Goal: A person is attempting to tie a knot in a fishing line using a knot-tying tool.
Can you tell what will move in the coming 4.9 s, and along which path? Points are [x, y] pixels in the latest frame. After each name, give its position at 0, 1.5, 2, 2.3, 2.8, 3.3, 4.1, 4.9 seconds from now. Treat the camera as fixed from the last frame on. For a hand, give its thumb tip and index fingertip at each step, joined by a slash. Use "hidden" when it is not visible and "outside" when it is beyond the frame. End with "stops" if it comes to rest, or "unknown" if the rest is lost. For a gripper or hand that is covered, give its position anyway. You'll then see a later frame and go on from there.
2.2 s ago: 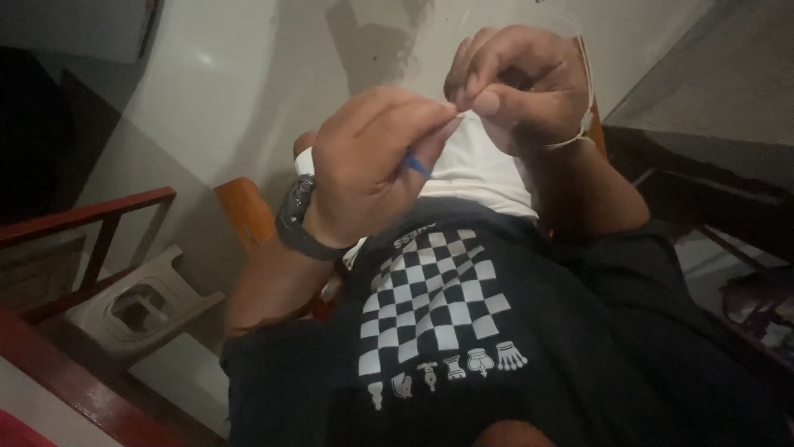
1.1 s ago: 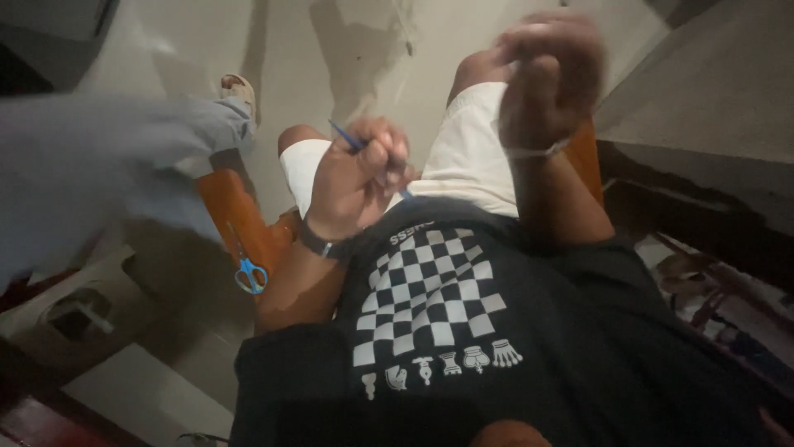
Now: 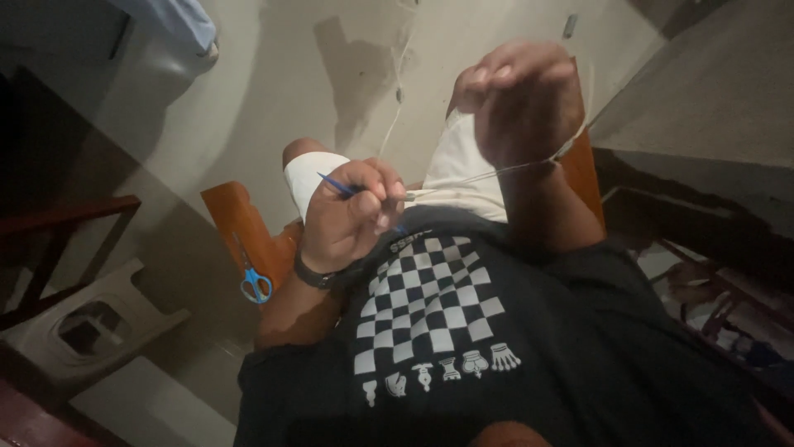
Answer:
blue knot-tying needle tool: [360, 201] [347, 184] [351, 190] [323, 178] [380, 180] [401, 158] [400, 169] [428, 221]
fishing line with sinkers: [509, 170] [498, 170] [496, 171] [493, 170] [491, 175] [490, 182] [483, 186] [481, 186]
left hand: [372, 200]/[383, 196] [355, 171]/[360, 168] [370, 180]/[375, 174] [364, 160]/[365, 163] [422, 151]/[420, 163] [421, 144]/[416, 156] [417, 152]/[413, 166] [430, 171]/[429, 181]
right hand: [559, 79]/[505, 85] [481, 93]/[442, 95] [486, 131]/[432, 112] [482, 120]/[447, 109] [480, 135]/[451, 109] [477, 143]/[443, 119] [447, 143]/[435, 138] [444, 163]/[432, 151]

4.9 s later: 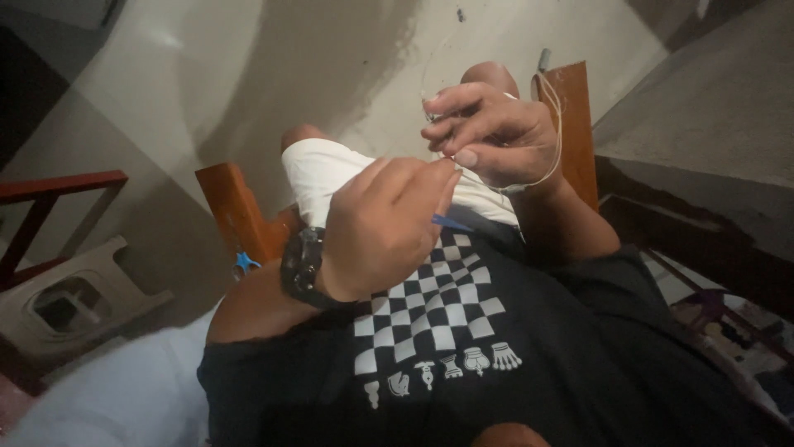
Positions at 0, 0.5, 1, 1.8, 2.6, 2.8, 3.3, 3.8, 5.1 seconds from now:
blue knot-tying needle tool: [444, 221] [456, 217] [431, 130] [482, 148] [457, 249] [461, 254] [447, 242] [338, 208] [346, 299]
fishing line with sinkers: [499, 187] [499, 187] [509, 189] [528, 191] [512, 176] [512, 178] [512, 180] [505, 178] [501, 177]
left hand: [451, 170]/[447, 179] [437, 187]/[451, 180] [375, 107]/[398, 122] [487, 144]/[505, 146] [464, 238]/[441, 217] [467, 248]/[447, 229] [451, 230]/[426, 195] [343, 222]/[323, 207] [350, 302]/[365, 301]
right hand: [459, 160]/[449, 148] [466, 160]/[459, 156] [476, 161]/[466, 158] [478, 164]/[466, 155] [493, 151]/[484, 149] [493, 154]/[485, 150] [492, 154]/[482, 150] [484, 154]/[474, 148] [479, 155]/[470, 150]

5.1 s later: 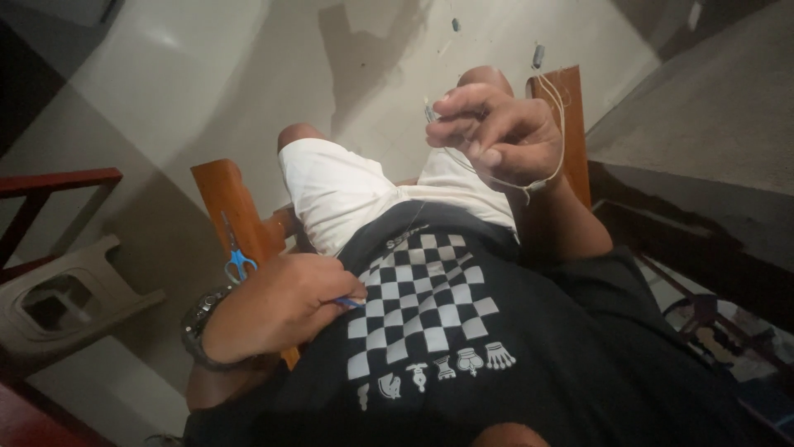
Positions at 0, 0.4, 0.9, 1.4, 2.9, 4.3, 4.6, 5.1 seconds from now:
blue knot-tying needle tool: [346, 302] [356, 313] [374, 311] [357, 261] [470, 151] [410, 228] [421, 220] [367, 175]
fishing line with sinkers: [504, 183] [508, 186] [508, 198] [516, 201] [523, 207] [516, 198] stops
left hand: [351, 305]/[365, 304] [359, 315]/[353, 313] [376, 316]/[373, 315] [349, 266]/[373, 257] [469, 172]/[444, 148] [414, 224]/[395, 169] [426, 215]/[397, 124] [363, 170]/[356, 157]
right hand: [482, 160]/[473, 156] [483, 168]/[473, 165] [479, 181]/[466, 178] [493, 187]/[478, 185] [490, 192]/[478, 194] [495, 181]/[485, 185] stops

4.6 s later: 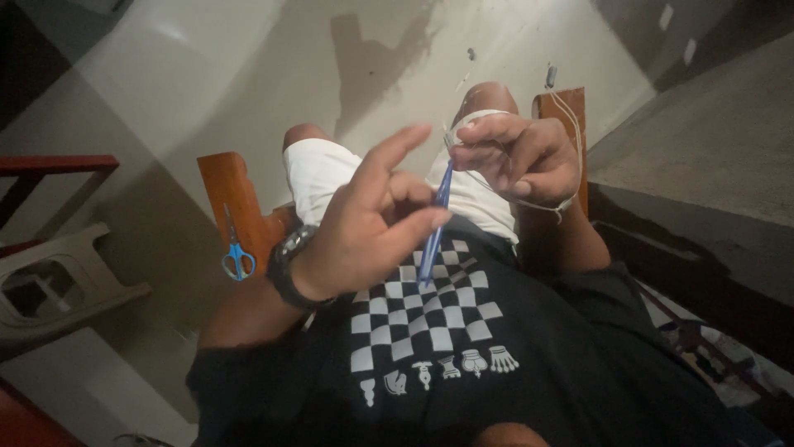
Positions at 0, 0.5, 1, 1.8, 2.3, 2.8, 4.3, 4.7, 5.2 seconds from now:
blue knot-tying needle tool: [437, 221] [395, 171] [267, 251] [377, 282] [410, 292] [416, 304] [337, 320] [304, 316] [287, 291]
fishing line with sinkers: [531, 205] [530, 204] [525, 202] [509, 197] [502, 175] [501, 163] [507, 174] [507, 181] [508, 188]
left hand: [442, 217]/[422, 127] [391, 166]/[388, 152] [301, 258]/[310, 238] [397, 279]/[410, 277] [419, 291]/[436, 288] [428, 300]/[441, 299] [381, 308]/[385, 311] [349, 305]/[354, 305] [327, 281]/[334, 281]
right hand: [513, 188]/[504, 191] [507, 187]/[501, 190] [498, 184]/[489, 189] [487, 185]/[477, 179] [478, 158]/[472, 158] [479, 143]/[469, 143] [480, 152]/[477, 152] [480, 162]/[475, 165] [481, 172]/[473, 172]

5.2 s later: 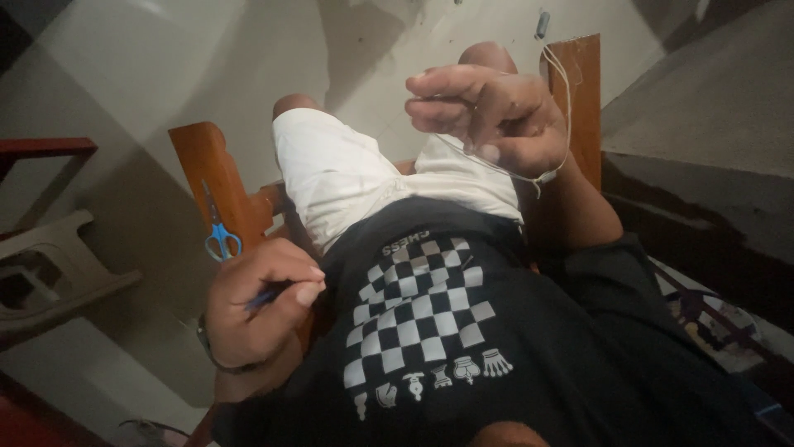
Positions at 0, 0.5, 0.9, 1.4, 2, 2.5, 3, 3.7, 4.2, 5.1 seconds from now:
blue knot-tying needle tool: [267, 296] [289, 295] hidden hidden hidden hidden hidden hidden hidden hidden
blue-handled scissors: [218, 231] [218, 231] [218, 231] [218, 231] [232, 225] [378, 118] [387, 97] [391, 94] [221, 208] [244, 236]
fishing line with sinkers: [511, 173] [523, 164] [515, 127] [514, 102] [512, 73] [523, 60] [522, 66] [519, 65] [520, 61] [517, 76]
left hand: [311, 283]/[320, 281] [246, 340]/[292, 278] outside/[446, 446] [215, 222]/[207, 214] [254, 234]/[240, 219] [378, 132]/[383, 116] [378, 112]/[380, 100] [379, 110]/[378, 105] [233, 216]/[226, 197] [378, 330]/[393, 315]
right hand: [480, 154]/[472, 155] [489, 140]/[487, 149] [494, 110]/[493, 114] outside [492, 61]/[498, 58] [501, 50]/[503, 45] [501, 57]/[501, 49] [496, 56]/[496, 49] [496, 42]/[493, 38] [491, 49]/[492, 50]

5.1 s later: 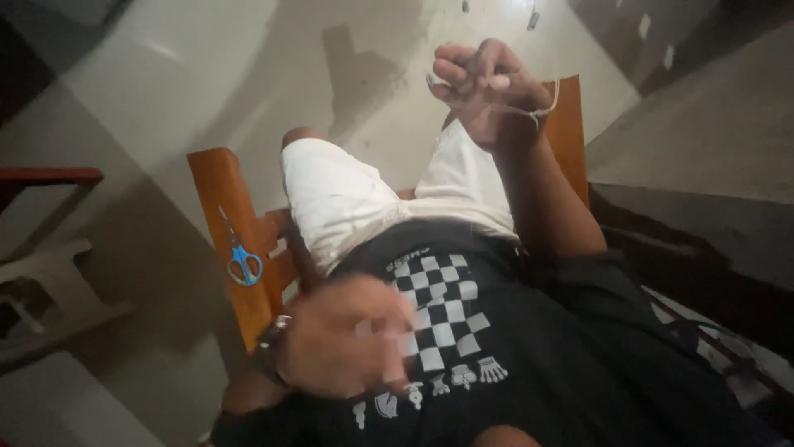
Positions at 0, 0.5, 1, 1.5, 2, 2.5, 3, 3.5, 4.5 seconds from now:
blue knot-tying needle tool: hidden hidden [405, 160] [386, 270] [394, 216] [393, 235] [394, 212] [369, 206] [555, 99]
fishing line with sinkers: [510, 109] [528, 127] [537, 145] [492, 146] [532, 170] [562, 166] [581, 189] [580, 188] [563, 181]
left hand: [383, 342]/[398, 328] [409, 290]/[419, 286] [391, 154]/[409, 155] [378, 260]/[395, 258] [387, 210]/[398, 203] [384, 225]/[395, 222] [385, 207]/[400, 203] [368, 194]/[380, 173] [544, 113]/[527, 77]
right hand: [486, 86]/[487, 86] [538, 81]/[512, 101] [515, 88]/[504, 98] outside [539, 32]/[473, 104] [578, 62]/[488, 134] [602, 80]/[511, 102] [620, 78]/[459, 81] [587, 106]/[468, 96]

